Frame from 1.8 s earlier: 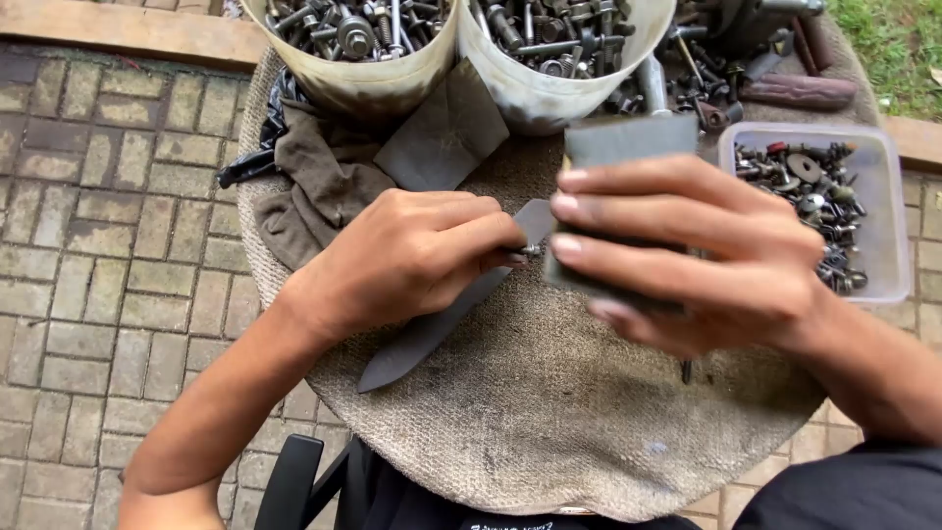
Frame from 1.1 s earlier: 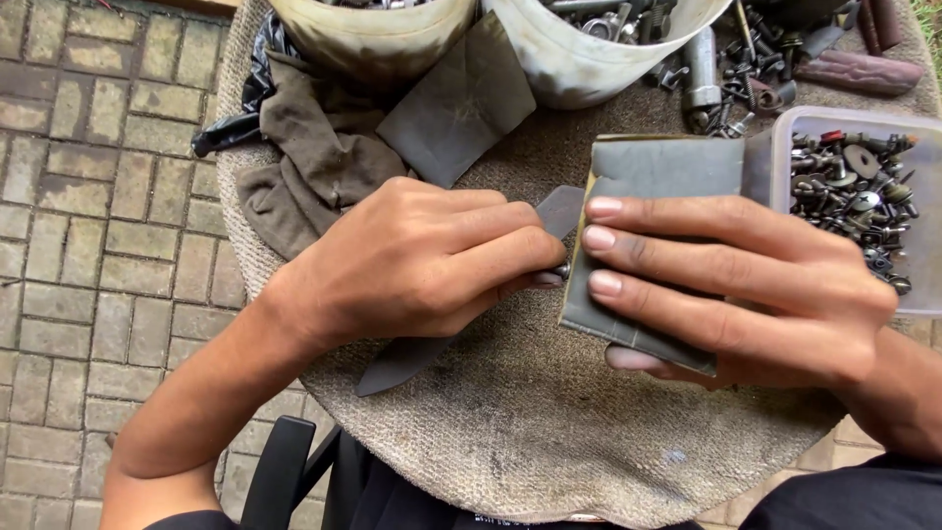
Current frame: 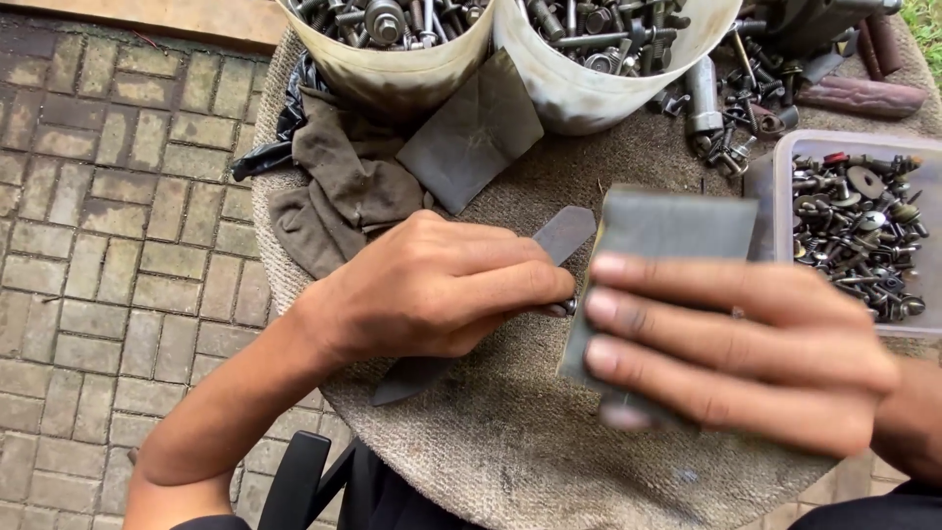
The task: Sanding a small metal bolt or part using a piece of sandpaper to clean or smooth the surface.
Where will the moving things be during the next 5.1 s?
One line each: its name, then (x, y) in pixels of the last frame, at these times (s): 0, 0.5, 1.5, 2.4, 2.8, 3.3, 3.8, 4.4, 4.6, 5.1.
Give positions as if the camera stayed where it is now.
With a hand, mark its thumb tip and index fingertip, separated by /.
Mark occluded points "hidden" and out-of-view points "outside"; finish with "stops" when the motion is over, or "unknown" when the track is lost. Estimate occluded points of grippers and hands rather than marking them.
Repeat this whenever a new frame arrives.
folded grey sandpaper: (662, 299) (663, 296) (672, 302) (681, 284) (660, 323) (665, 308) (671, 304) (669, 304) (673, 293) (711, 240)
right hand: (604, 400)/(586, 343) (591, 385)/(581, 338) (606, 388)/(589, 347) (633, 357)/(599, 323) (643, 395)/(582, 379) (629, 390)/(581, 350) (621, 381)/(581, 346) (608, 386)/(578, 347) (620, 359)/(590, 333) (615, 364)/(593, 324)

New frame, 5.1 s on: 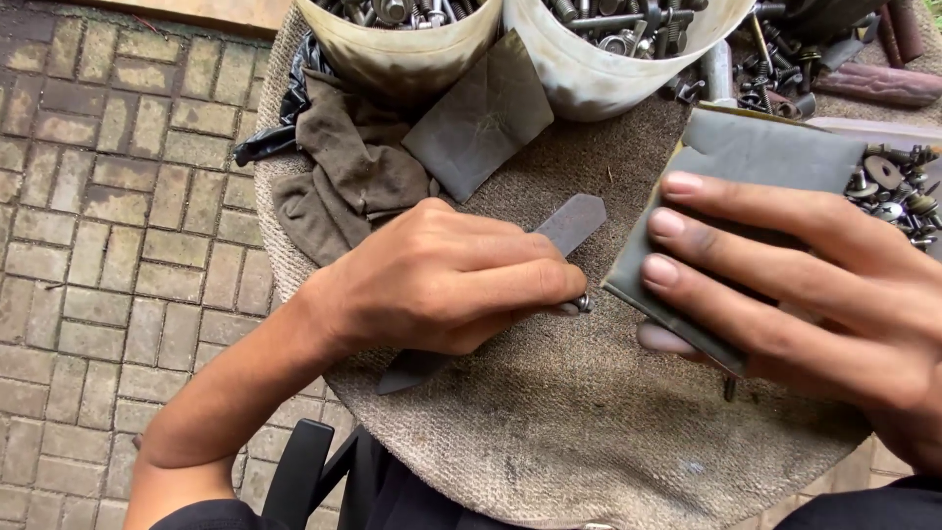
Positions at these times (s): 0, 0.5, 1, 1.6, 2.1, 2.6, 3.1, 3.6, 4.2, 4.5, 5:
folded grey sandpaper: (732, 230) (679, 312) (677, 315) (686, 297) (688, 300) (684, 298) (693, 286) (704, 276) (679, 331) (683, 321) (701, 313)
left hand: (548, 280)/(572, 284) (555, 287)/(572, 290) (536, 277)/(571, 288) (545, 279)/(570, 287) (543, 284)/(569, 284) (547, 291)/(570, 290) (543, 281)/(570, 286) (544, 281)/(571, 290) (552, 287)/(571, 294) (548, 293)/(572, 292) (553, 303)/(568, 300)
right hand: (628, 357)/(606, 316) (652, 417)/(591, 366) (650, 389)/(591, 368) (655, 362)/(598, 345) (662, 351)/(599, 331) (620, 383)/(603, 335) (616, 369)/(596, 324) (647, 349)/(611, 317) (633, 417)/(589, 384) (646, 388)/(594, 361) (687, 394)/(612, 368)

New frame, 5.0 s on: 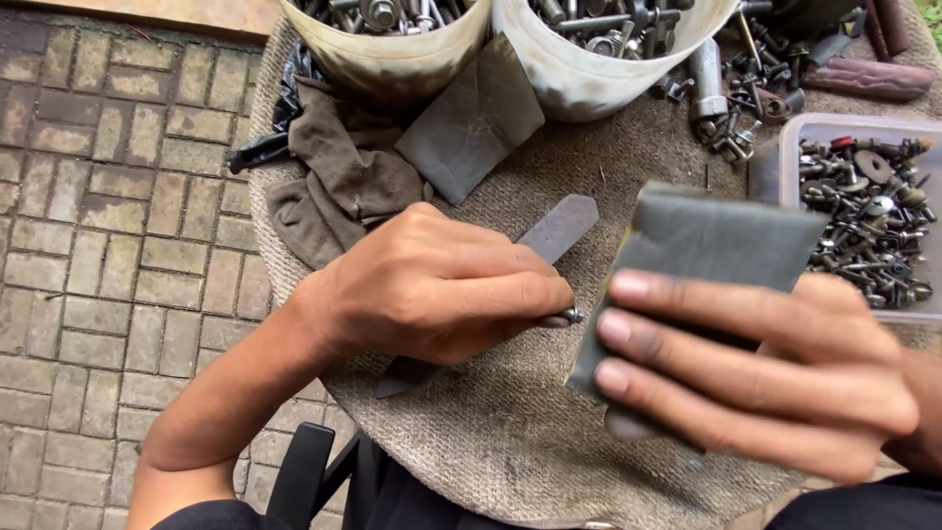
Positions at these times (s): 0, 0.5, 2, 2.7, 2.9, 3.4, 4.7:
folded grey sandpaper: (695, 308) (671, 329) (681, 314) (674, 340) (685, 312) stops
right hand: (683, 389)/(608, 364) (648, 375)/(589, 382) (601, 379)/(599, 354) (621, 379)/(594, 380) (595, 389)/(602, 355) (595, 391)/(598, 357) (599, 404)/(598, 359)

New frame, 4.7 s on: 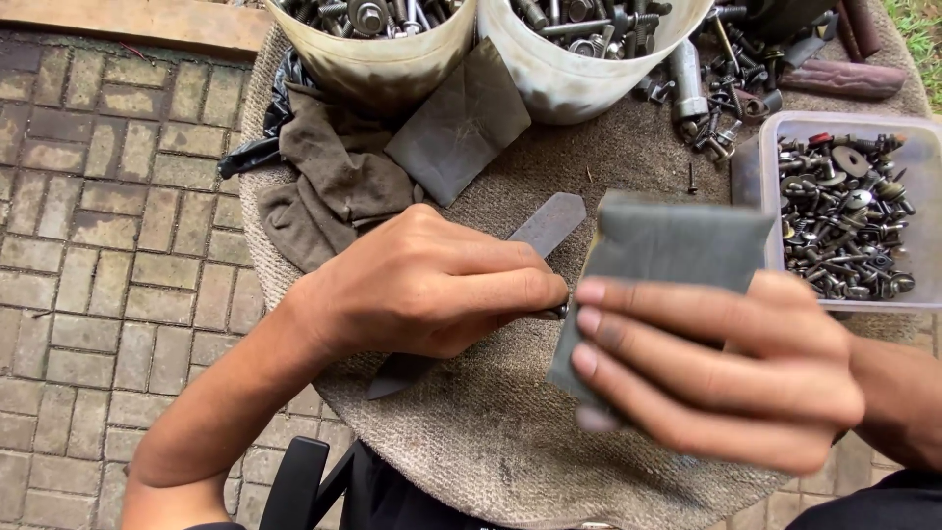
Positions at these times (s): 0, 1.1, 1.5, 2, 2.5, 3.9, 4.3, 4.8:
folded grey sandpaper: (662, 306) (667, 296) (653, 335) (707, 237) (701, 247) (659, 295) (667, 277) (666, 273)
right hand: (583, 394)/(582, 351) (585, 381)/(586, 336) (582, 412)/(575, 380) (626, 322)/(618, 272) (632, 338)/(618, 282) (581, 381)/(582, 345) (587, 367)/(585, 326) (600, 351)/(584, 327)

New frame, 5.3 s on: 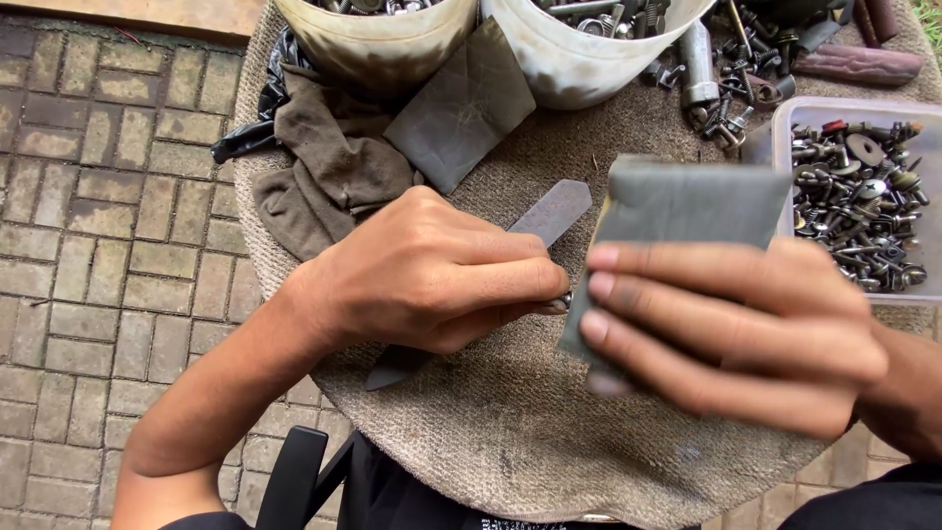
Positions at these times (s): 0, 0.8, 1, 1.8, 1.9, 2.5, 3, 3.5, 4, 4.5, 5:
folded grey sandpaper: (676, 271) (697, 257) (731, 237) (694, 263) (679, 276) (662, 287) (663, 289) (671, 267) (681, 265) (678, 274) (744, 189)
right hand: (603, 354)/(589, 320) (606, 335)/(601, 297) (663, 311)/(636, 244) (623, 351)/(608, 313) (606, 362)/(593, 328) (594, 347)/(577, 332) (606, 352)/(576, 336) (632, 308)/(589, 309) (625, 315)/(590, 316) (608, 330)/(584, 319) (645, 293)/(664, 217)

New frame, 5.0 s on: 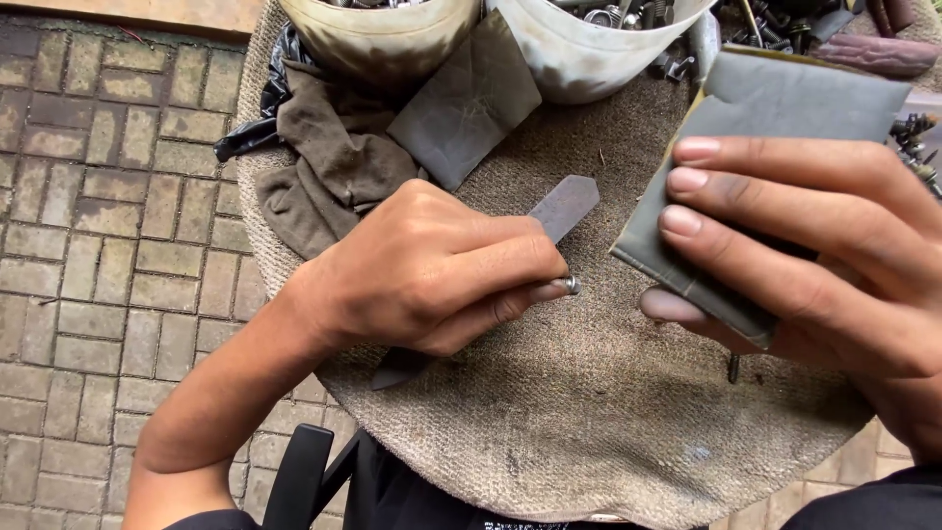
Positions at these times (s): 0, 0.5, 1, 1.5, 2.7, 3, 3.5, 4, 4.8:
folded grey sandpaper: (755, 185) (705, 220) (703, 228) (679, 258) (685, 244) (686, 260) (694, 259) (679, 268) (690, 289)
left hand: (548, 280)/(547, 277) (553, 283)/(535, 278) (555, 287)/(532, 282) (554, 292)/(540, 282) (552, 289)/(537, 284) (550, 296)/(540, 287) (551, 294)/(541, 284) (542, 298)/(546, 289) (537, 300)/(541, 291)
right hand: (653, 292)/(672, 214) (611, 326)/(610, 276) (610, 333)/(606, 282) (606, 362)/(586, 315) (607, 341)/(594, 300) (598, 355)/(589, 309) (620, 349)/(587, 311) (602, 372)/(582, 329) (626, 389)/(599, 350)

